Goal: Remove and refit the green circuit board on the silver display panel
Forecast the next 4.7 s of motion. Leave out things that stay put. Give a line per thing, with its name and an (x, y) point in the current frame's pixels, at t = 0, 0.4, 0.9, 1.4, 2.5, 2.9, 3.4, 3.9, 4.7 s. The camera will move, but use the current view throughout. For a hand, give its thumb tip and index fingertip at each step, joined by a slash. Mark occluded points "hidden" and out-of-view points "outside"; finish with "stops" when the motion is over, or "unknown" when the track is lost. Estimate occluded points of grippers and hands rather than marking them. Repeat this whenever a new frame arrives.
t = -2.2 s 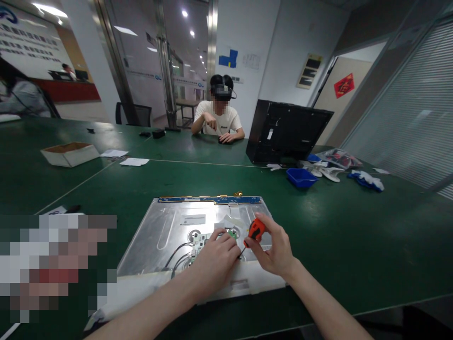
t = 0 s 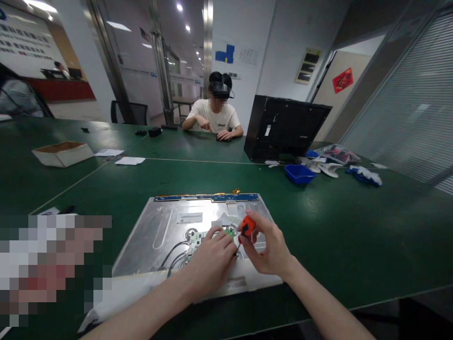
orange and black screwdriver: (246, 230) (246, 231) (249, 234) (249, 233) (250, 232) (250, 233) (250, 230) (248, 230) (254, 235)

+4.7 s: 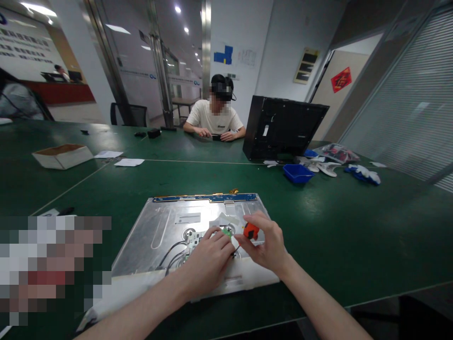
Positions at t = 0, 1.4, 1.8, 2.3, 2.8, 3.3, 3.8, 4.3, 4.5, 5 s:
orange and black screwdriver: (249, 233) (247, 232) (246, 231) (246, 229) (247, 231) (242, 227) (240, 226) (241, 225) stops
right hand: (239, 236)/(243, 220) (244, 238)/(244, 219) (246, 237)/(244, 215) (245, 238)/(244, 214) (244, 238)/(245, 217) (228, 230)/(244, 225) (234, 229)/(237, 225) (235, 230)/(237, 223) (232, 233)/(239, 225) (233, 233)/(240, 226)

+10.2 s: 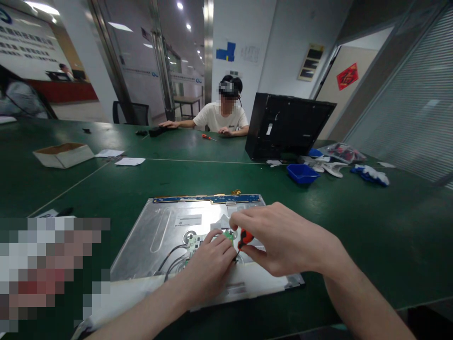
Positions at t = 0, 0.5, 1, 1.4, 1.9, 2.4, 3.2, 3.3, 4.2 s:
right hand: (244, 246)/(241, 236) (241, 248)/(239, 236) (239, 245)/(240, 236) (243, 242)/(244, 235) (237, 243)/(242, 235) (237, 242)/(242, 235) (235, 244)/(242, 234) (237, 239)/(242, 233) (240, 238)/(242, 232)

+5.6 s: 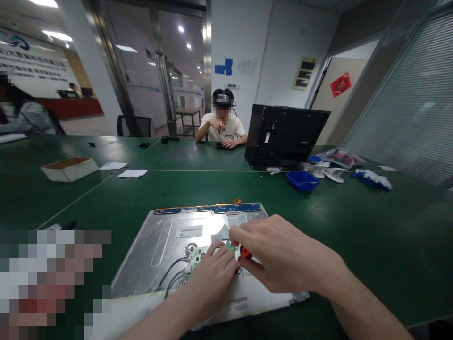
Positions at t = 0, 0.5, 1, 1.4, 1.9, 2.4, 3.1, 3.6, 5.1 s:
orange and black screwdriver: (244, 253) (244, 252) (243, 250) (243, 250) (244, 248) (243, 253) (306, 282) (327, 308) (262, 259)
left hand: (235, 273)/(242, 270) (235, 272)/(241, 269) (236, 272)/(243, 269) (234, 271)/(242, 269) (237, 270)/(243, 268) (238, 270)/(242, 269) (235, 272)/(239, 275) (236, 271)/(238, 274) (129, 329)/(139, 287)
right hand: (244, 258)/(243, 253) (242, 257)/(240, 251) (240, 256)/(241, 248) (238, 259)/(242, 250) (237, 255)/(242, 249) (242, 258)/(241, 255) (302, 283)/(303, 280) (322, 307)/(324, 310) (260, 259)/(262, 265)

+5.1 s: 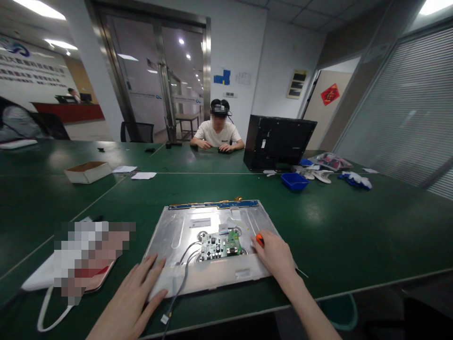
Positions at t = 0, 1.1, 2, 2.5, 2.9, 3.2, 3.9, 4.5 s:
orange and black screwdriver: (260, 239) (291, 223) (327, 226) (329, 227) (325, 213) (312, 215) (322, 222) (330, 225)
silver display panel with green circuit board: (212, 244) (273, 231) (294, 225) (300, 224) (310, 223) (316, 222) (322, 220) (322, 219)
left hand: (161, 289)/(166, 260) (243, 274)/(240, 248) (279, 261)/(269, 239) (284, 258)/(274, 237) (299, 258)/(287, 235) (303, 261)/(294, 238) (306, 261)/(299, 238) (308, 261)/(290, 231)
right hand: (258, 239)/(260, 244) (287, 223)/(288, 226) (317, 226)/(318, 229) (324, 229)/(324, 231) (319, 215)/(318, 216) (305, 217)/(308, 219) (316, 224)/(315, 221) (322, 227)/(325, 230)

